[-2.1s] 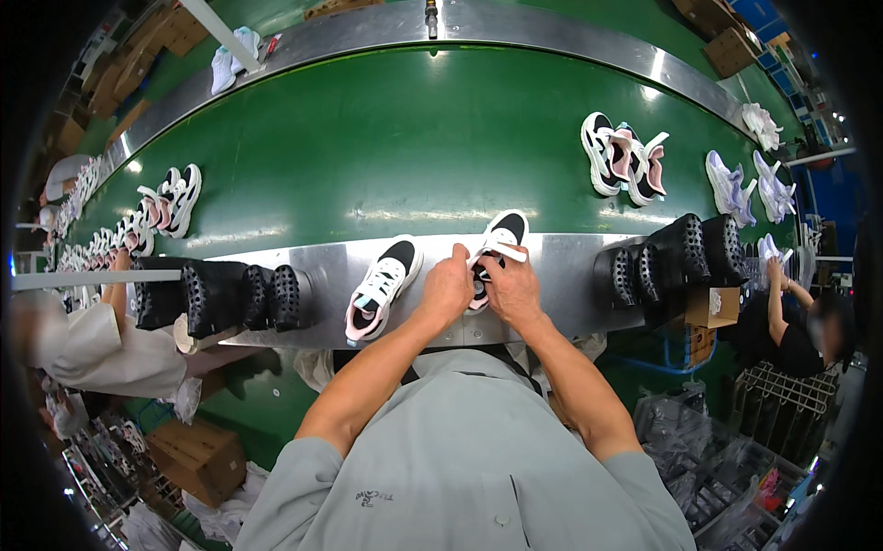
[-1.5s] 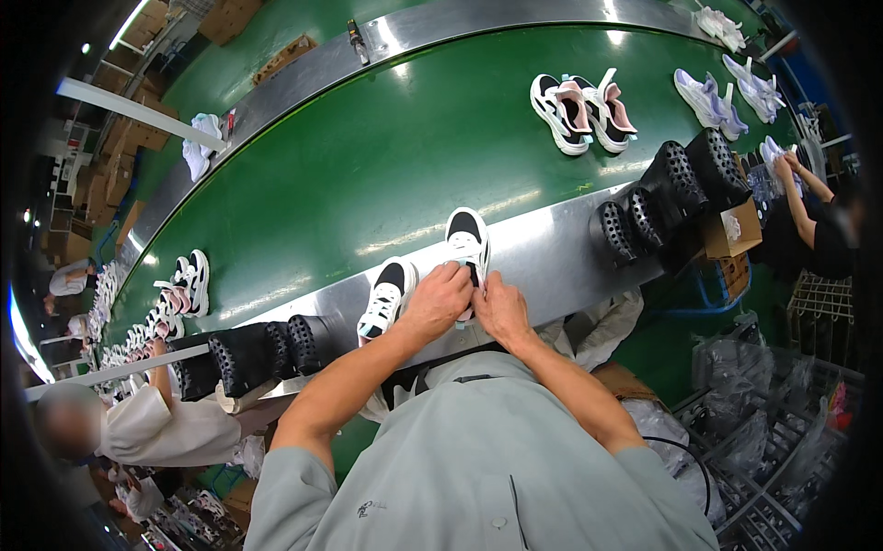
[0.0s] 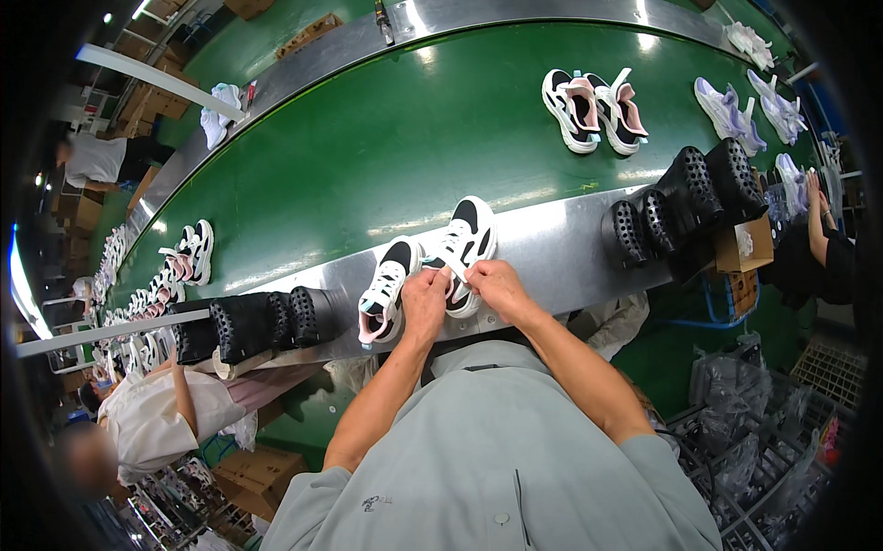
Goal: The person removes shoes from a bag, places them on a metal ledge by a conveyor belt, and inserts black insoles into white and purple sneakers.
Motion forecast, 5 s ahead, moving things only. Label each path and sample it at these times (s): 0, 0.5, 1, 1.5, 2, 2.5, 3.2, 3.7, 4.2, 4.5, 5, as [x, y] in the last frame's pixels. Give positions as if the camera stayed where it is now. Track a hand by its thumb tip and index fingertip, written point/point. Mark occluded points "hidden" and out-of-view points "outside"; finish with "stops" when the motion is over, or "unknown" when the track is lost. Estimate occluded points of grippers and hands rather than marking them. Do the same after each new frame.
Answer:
black and white sneaker: [388, 291] [388, 291] [401, 261] [312, 217] [286, 233] stops
black and white sneaker: [465, 252] [466, 255] [440, 246] [349, 205] [321, 216] stops
black and white sneaker: [571, 110] [571, 110] [571, 110] [571, 110] [553, 100] [449, 199] [454, 249] [454, 249] [454, 249] [454, 249] [411, 260]
black and white sneaker: [618, 113] [618, 113] [618, 113] [618, 113] [589, 102] [498, 185] [490, 224] [501, 220] [517, 233] [502, 220] [491, 238]
black perforated shoe insert: hidden hidden hidden hidden hidden hidden [628, 234] [510, 250] [508, 253] hidden hidden
left hand: [445, 271]/[448, 285] [441, 312]/[438, 297] [440, 321]/[442, 287] [352, 253]/[341, 228] [388, 296]/[387, 284] [434, 246]/[406, 199] [475, 219]/[465, 221] [509, 230]/[490, 231] [502, 259]/[491, 199] [497, 233]/[490, 213] [446, 286]/[420, 267]
right hand: [465, 273]/[469, 286] [481, 283]/[494, 280] [457, 277]/[466, 271] [579, 173]/[579, 135] [573, 164]/[561, 138] [477, 264]/[482, 258] [625, 262]/[645, 263] [510, 272]/[528, 273] [516, 267]/[533, 255] [501, 248]/[514, 246] [503, 253]/[516, 245]

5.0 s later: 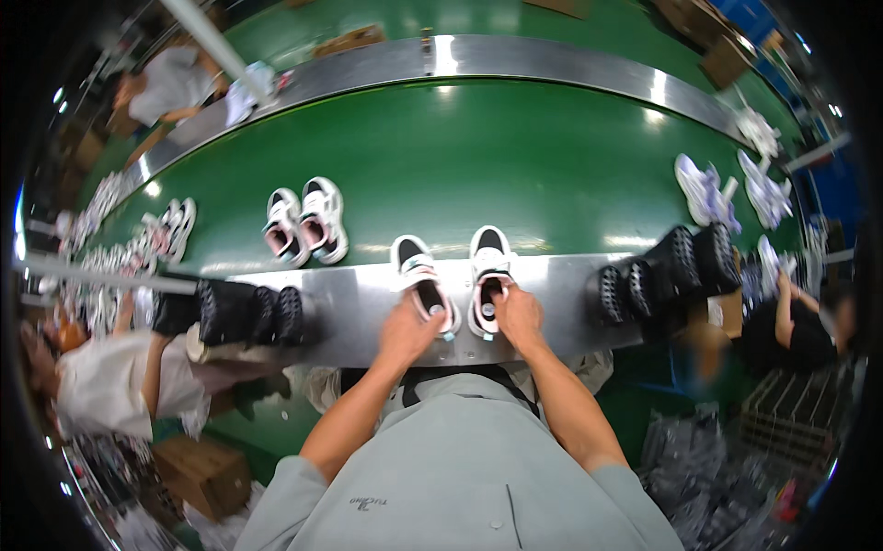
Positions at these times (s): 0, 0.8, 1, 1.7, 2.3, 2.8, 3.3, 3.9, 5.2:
black and white sneaker: [421, 282] [430, 271] [430, 271] [430, 271] [442, 277] [431, 272] [434, 274] [433, 268] [427, 280]
black and white sneaker: [490, 278] [481, 274] [476, 236] stops
black perforated shoe insert: hidden [284, 297] [405, 283] [447, 337] [464, 295] hidden hidden hidden hidden
left hand: [436, 315]/[414, 292] [304, 326]/[282, 320] [417, 333]/[396, 314] [433, 295]/[433, 297] [452, 286]/[451, 282] [436, 304]/[424, 279] [419, 303]/[425, 279] [428, 300]/[430, 273] [427, 330]/[430, 314]
right hand: [493, 295]/[506, 290] [454, 325]/[471, 323] [419, 296]/[419, 291] [448, 351]/[472, 342] [459, 309]/[472, 289] [461, 300]/[477, 284] [446, 294]/[451, 272] [451, 296]/[436, 281] [462, 297]/[453, 291]

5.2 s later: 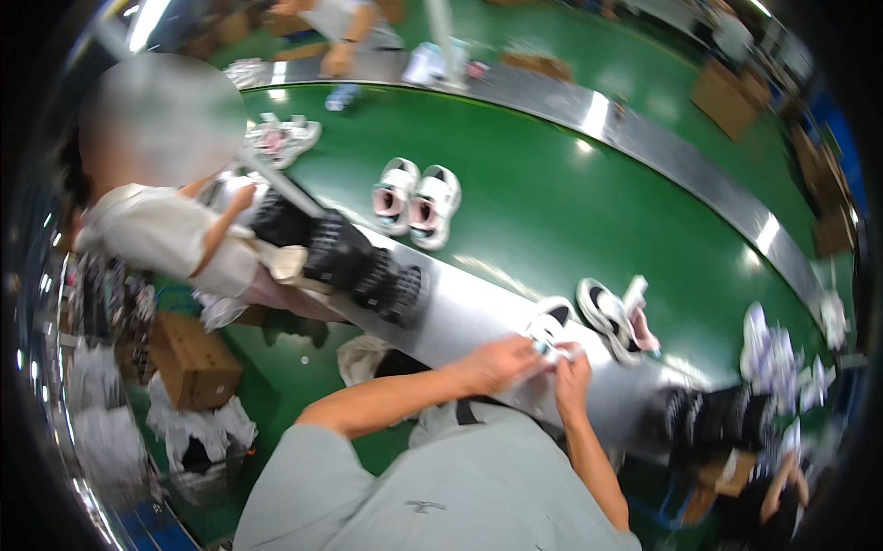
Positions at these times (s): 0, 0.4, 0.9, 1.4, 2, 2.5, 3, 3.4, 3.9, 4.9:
black and white sneaker: [546, 331] [537, 349] [525, 356] [514, 370] [512, 374] [494, 318] stops
black and white sneaker: [614, 320] [614, 320] [614, 320] [614, 320] [614, 320] [605, 314] [593, 343] [598, 349] [594, 342] [572, 351]
left hand: [526, 374]/[536, 362] [510, 357]/[521, 348] [483, 359]/[488, 342] [486, 344]/[516, 318] [489, 351]/[527, 334] [461, 341]/[456, 340] [567, 352]/[557, 333] [565, 354]/[561, 348] [569, 374]/[582, 362] [544, 368]/[531, 365]
right hand: [562, 359]/[557, 349] [545, 378]/[544, 361] [540, 371]/[542, 372] [539, 369]/[543, 377] [522, 371]/[530, 380] [643, 323]/[652, 300] [587, 373]/[593, 376] [588, 367]/[597, 357] [568, 374]/[582, 373] [546, 374]/[549, 380]

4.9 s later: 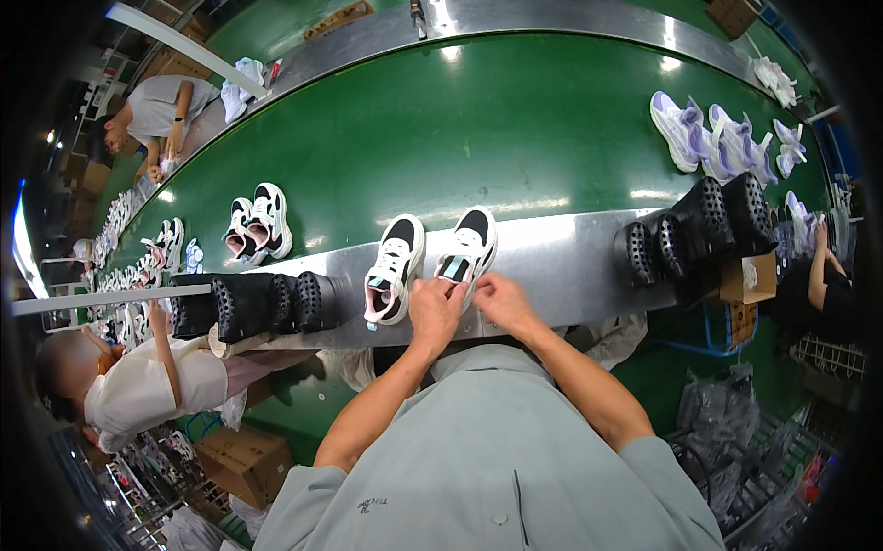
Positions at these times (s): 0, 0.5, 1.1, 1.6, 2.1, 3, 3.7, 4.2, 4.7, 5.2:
black and white sneaker: [393, 269] [393, 269] [393, 269] [401, 265] [406, 262] [402, 256] [341, 188] [337, 198] stops
black and white sneaker: [466, 258] [459, 262] [460, 257] [444, 255] [444, 249] [445, 250] [376, 180] [370, 185] stops
left hand: [464, 287]/[453, 290] [447, 285]/[442, 293] [448, 284]/[445, 296] [403, 318]/[410, 310] [405, 284]/[395, 273] [454, 312]/[447, 279] [357, 224]/[360, 199] [482, 299]/[491, 265] [478, 301]/[485, 267] unknown
right hand: [471, 290]/[482, 293] [466, 263]/[472, 270] [462, 287]/[467, 297] [459, 283]/[459, 258] [520, 284]/[531, 256] [524, 281]/[541, 256] unknown

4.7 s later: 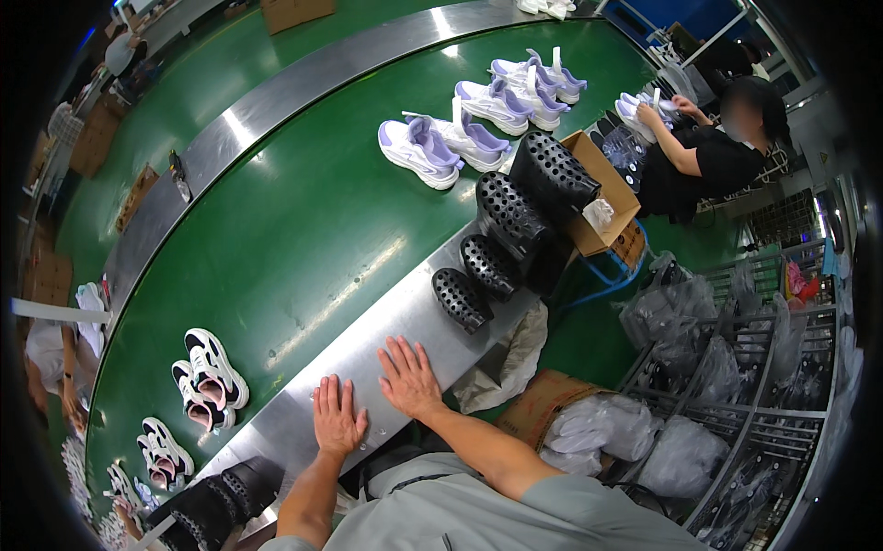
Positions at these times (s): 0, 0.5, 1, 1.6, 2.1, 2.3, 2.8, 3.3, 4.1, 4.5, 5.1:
stack of black perforated shoe inserts: hidden hidden hidden hidden hidden hidden hidden hidden [479, 288] [467, 283] [457, 280]
white woven sack: [506, 358] [506, 358] [506, 358] [506, 358] [506, 358] [506, 358] [506, 358] [510, 343] [483, 341] [480, 336] [472, 332]

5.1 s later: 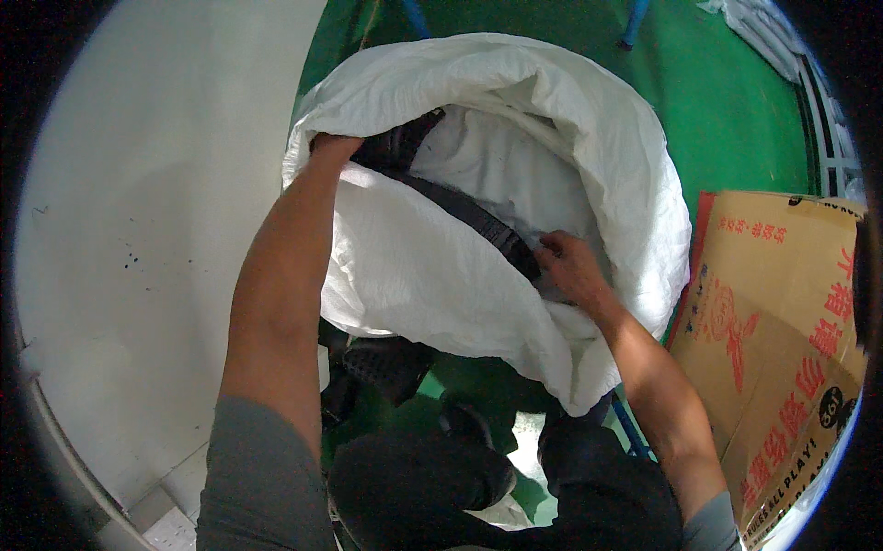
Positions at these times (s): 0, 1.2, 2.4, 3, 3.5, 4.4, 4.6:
stack of black perforated shoe inserts: [397, 142] [471, 156] [580, 290] outside hidden hidden hidden
left hand: [366, 97]/[356, 86] [423, 123]/[420, 111] [559, 313]/[555, 233] unknown
right hand: [537, 250]/[539, 243] [526, 155]/[537, 142] [603, 266]/[582, 273] outside unknown

